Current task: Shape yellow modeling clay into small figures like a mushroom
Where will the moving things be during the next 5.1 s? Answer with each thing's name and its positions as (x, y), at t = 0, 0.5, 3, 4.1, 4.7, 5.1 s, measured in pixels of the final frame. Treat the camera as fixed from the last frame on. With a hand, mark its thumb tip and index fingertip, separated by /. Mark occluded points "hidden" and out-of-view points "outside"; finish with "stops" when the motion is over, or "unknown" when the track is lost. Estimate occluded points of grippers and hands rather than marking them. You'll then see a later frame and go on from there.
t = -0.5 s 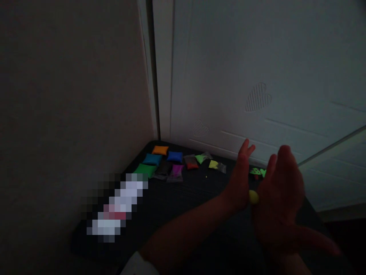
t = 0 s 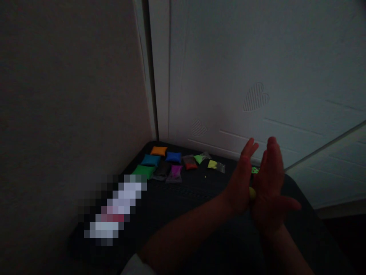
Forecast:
yellow clay lump: (252, 193) (244, 182) hidden (231, 165) (243, 159) (237, 166)
left hand: (241, 156)/(251, 139) (231, 148)/(247, 140) unknown

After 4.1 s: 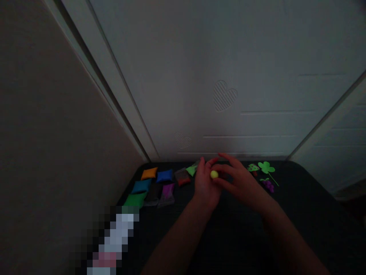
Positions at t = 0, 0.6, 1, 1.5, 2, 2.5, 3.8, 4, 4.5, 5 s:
yellow clay lump: (214, 175) (223, 166) (220, 175) (224, 193) (223, 200) (223, 206) hidden hidden hidden (227, 214)
left hand: (204, 158)/(218, 158) (223, 166)/(220, 155) (195, 151)/(196, 148) (196, 152)/(199, 152) (239, 185)/(242, 182) (221, 211)/(225, 202) (202, 196)/(206, 193) (202, 196)/(206, 192) (207, 200)/(213, 190) (198, 191)/(201, 183)
right hand: (217, 179)/(212, 171) (224, 173)/(220, 161) (222, 179)/(216, 172) (225, 200)/(223, 189) (227, 207)/(220, 200) (225, 209)/(220, 204) (216, 194)/(214, 185) (217, 190)/(216, 182) (217, 192)/(216, 181) (214, 199)/(214, 183)

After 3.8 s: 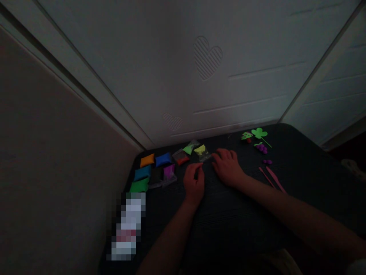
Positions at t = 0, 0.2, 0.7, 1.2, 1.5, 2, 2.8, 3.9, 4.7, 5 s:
left hand: (201, 168)/(204, 166) (201, 169)/(204, 165) (206, 172)/(210, 163) (197, 166)/(198, 158) stops
right hand: (214, 165)/(211, 158) (214, 162)/(212, 155) (214, 163)/(213, 154) (212, 170)/(211, 156) (212, 166)/(212, 153) (211, 169)/(214, 168) (210, 163)/(211, 159) (212, 164)/(211, 156) (215, 158)/(216, 151) (210, 168)/(213, 167)

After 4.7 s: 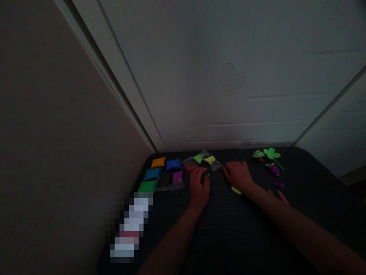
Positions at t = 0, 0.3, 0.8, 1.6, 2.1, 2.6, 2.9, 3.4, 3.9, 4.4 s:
pink plastic clay knife: (285, 200) (285, 200) (285, 200) (285, 200) (285, 200) (285, 200) (285, 200) (285, 200) (285, 200) (292, 207)
left hand: (205, 176)/(207, 171) (205, 176)/(208, 170) (205, 176)/(207, 171) (206, 176)/(208, 171) (205, 176)/(207, 170) (201, 175)/(203, 169) (202, 175)/(204, 170) (201, 174)/(202, 169) (216, 182)/(216, 173) (229, 195)/(230, 191)
right hand: (225, 171)/(226, 164) (219, 180)/(222, 180) (218, 180)/(222, 182) (221, 177)/(223, 176) (207, 205)/(208, 190) (203, 221)/(202, 194) (211, 191)/(209, 175) (206, 252)/(196, 217) (227, 169)/(225, 159) (292, 211)/(291, 210)

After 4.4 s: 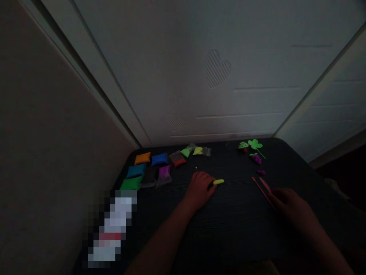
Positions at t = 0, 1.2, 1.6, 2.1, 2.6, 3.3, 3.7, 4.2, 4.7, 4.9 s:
yellow clay lump: (218, 182) (209, 178) (209, 178) (211, 177) (210, 178) (196, 173) (194, 174) (197, 177) stops
pink plastic clay knife: (271, 192) (219, 175) (218, 176) (221, 178) (223, 181) (226, 171) (230, 169) (222, 166) stops
left hand: (216, 186)/(217, 183) (211, 181)/(208, 181) (211, 181)/(208, 181) (212, 181)/(213, 174) (211, 181)/(210, 176) (197, 176)/(198, 172) (194, 177)/(195, 172) (197, 180)/(199, 177) stops
right hand: (271, 195)/(270, 194) (222, 180)/(225, 184) (220, 183)/(224, 186) (221, 184)/(224, 187) (220, 186)/(222, 188) (225, 176)/(225, 178) (228, 172)/(226, 168) (215, 179)/(212, 177) (220, 175)/(216, 172) (219, 177)/(215, 172)

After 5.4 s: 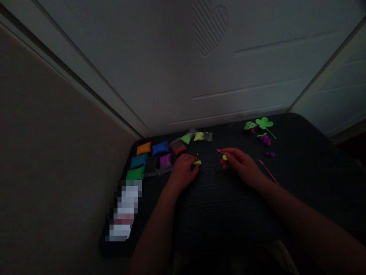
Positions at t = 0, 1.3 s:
right hand: (226, 155)/(219, 152) (226, 157)/(225, 159)

